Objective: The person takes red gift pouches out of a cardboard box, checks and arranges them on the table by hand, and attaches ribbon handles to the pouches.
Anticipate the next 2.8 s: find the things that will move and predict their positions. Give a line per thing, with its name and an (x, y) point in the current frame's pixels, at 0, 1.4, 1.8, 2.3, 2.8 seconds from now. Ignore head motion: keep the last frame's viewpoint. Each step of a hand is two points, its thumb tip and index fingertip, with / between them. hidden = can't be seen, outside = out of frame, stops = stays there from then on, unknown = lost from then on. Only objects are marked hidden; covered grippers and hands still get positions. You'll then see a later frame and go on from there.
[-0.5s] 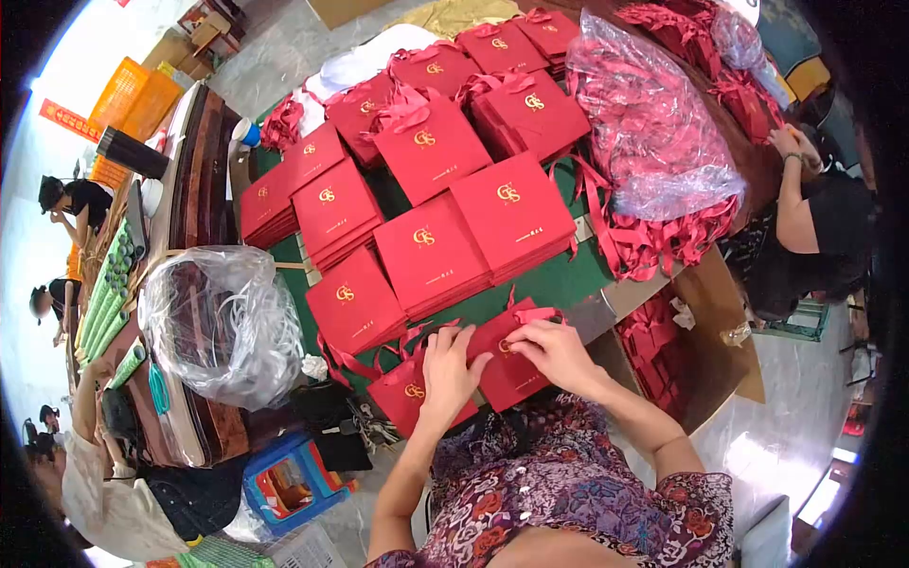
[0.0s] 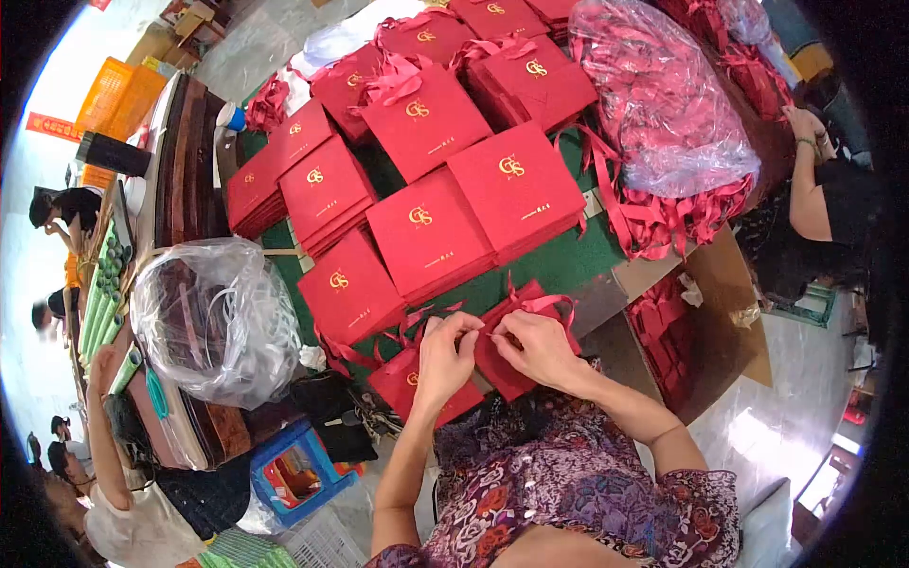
left hand: (473, 333)/(475, 324) (480, 334)/(483, 324) (497, 348)/(506, 339) (500, 349)/(512, 337) (502, 323)/(501, 317)
right hand: (500, 338)/(505, 331) (491, 336)/(502, 332) (512, 331)/(518, 326) (517, 329)/(517, 327) (533, 271)/(549, 274)

